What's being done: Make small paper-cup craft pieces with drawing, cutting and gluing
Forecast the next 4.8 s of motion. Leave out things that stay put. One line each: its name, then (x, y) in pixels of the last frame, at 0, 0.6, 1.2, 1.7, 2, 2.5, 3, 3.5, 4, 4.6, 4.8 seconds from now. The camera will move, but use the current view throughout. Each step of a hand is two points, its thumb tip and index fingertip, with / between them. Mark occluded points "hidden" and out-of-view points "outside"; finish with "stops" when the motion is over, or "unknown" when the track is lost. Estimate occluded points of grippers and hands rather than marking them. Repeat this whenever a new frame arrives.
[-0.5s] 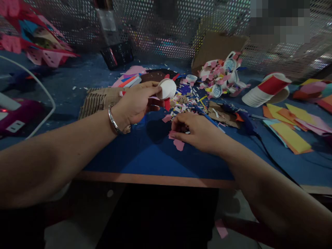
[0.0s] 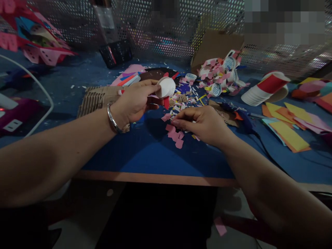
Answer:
white round paper-cup base: (166, 87) (167, 88) (171, 92) (172, 96) (172, 98) (173, 101) (174, 101) (171, 100) (170, 105) (172, 108) (172, 107)
small pink paper piece: (173, 122) (175, 117) (181, 108) (186, 104) (182, 107) (181, 110) (181, 110) (186, 106) (183, 109) hidden hidden
left hand: (160, 87)/(163, 87) (161, 89)/(163, 89) (164, 92)/(169, 93) (167, 95)/(170, 95) (168, 96)/(172, 99) (169, 97)/(174, 100) (170, 97)/(176, 98) (170, 95)/(175, 95) (173, 99)/(177, 99) (179, 101)/(179, 102) (179, 102)/(179, 102)
right hand: (170, 122)/(173, 127) (170, 117)/(179, 117) (175, 109)/(178, 114) (180, 104)/(190, 103) (178, 108)/(187, 106) (176, 113)/(186, 107) (174, 113)/(187, 108) (180, 106)/(190, 105) (179, 115)/(188, 103) (178, 117)/(186, 102) (176, 117)/(185, 102)

